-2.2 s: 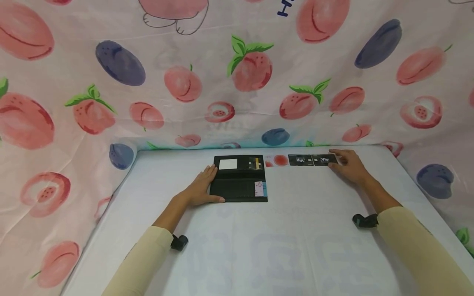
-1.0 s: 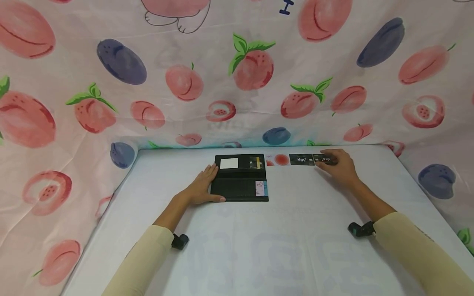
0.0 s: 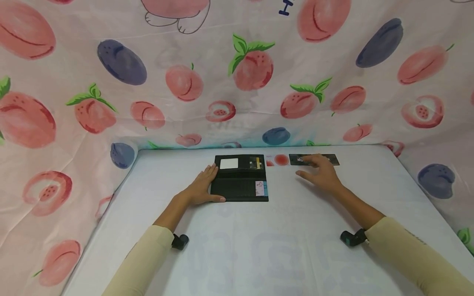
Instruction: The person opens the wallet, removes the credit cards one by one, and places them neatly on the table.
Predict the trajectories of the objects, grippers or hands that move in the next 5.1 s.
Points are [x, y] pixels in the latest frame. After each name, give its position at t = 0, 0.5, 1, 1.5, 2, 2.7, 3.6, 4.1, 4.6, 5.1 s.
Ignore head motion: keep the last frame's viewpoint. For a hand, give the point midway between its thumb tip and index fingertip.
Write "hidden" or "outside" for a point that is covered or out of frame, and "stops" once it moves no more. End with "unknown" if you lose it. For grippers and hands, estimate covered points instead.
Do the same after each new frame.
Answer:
right hand: [300, 167] [291, 170] [284, 173] [276, 177] [270, 181] [262, 186] [262, 188] [265, 188] [269, 188] [272, 188]

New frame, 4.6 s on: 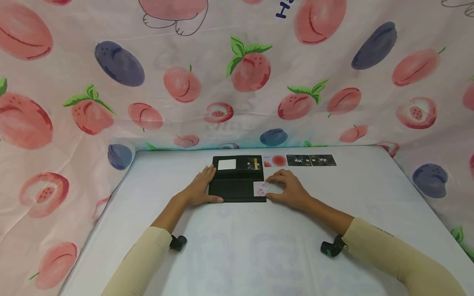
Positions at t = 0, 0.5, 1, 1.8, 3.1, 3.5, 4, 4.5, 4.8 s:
pale pink patterned card: [261, 188] [263, 188] [265, 189] [266, 188] [280, 185] [287, 182] [296, 180] [303, 176] [307, 175]
right hand: [267, 189] [269, 189] [270, 188] [267, 189] [283, 185] [290, 182] [299, 178] [306, 175] [310, 174]

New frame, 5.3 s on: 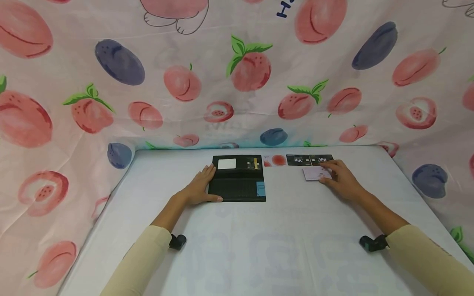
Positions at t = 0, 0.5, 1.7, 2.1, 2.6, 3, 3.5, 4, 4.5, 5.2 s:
pale pink patterned card: [317, 173] [326, 170] [339, 164] [341, 163] [345, 161] stops
right hand: [320, 171] [329, 169] [341, 164] [344, 163] [348, 161] [349, 161] [351, 159] stops

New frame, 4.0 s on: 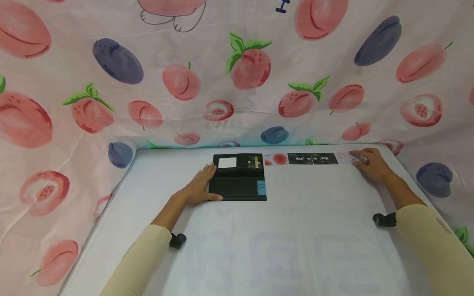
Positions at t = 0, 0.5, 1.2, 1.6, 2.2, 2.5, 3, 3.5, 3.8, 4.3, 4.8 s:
right hand: [353, 157] [353, 156] [354, 156] [355, 155] [355, 155] [354, 154] [350, 156] [333, 158] [325, 161] [314, 165] [306, 168]

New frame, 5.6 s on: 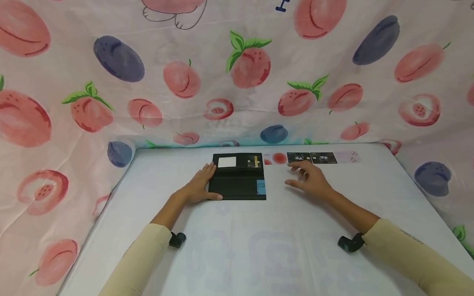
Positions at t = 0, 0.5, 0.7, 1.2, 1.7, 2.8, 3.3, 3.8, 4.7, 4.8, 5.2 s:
blue credit card: [261, 187] [261, 187] [261, 187] [261, 187] [261, 187] [262, 187] [263, 186] [265, 186] [267, 186] stops
right hand: [288, 174] [280, 178] [277, 180] [269, 185] [266, 186] [264, 187] [266, 186] [266, 185] [269, 186] [270, 186] [276, 185]

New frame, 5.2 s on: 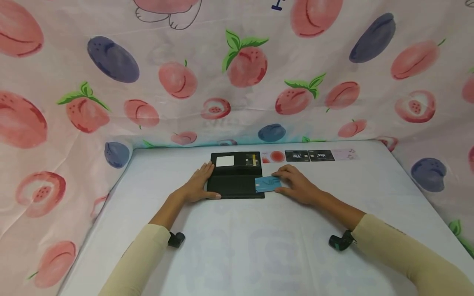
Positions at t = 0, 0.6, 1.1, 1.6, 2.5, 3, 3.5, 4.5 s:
blue credit card: [268, 183] [274, 179] [276, 174] [276, 172] stops
right hand: [274, 183] [280, 178] [283, 174] stops

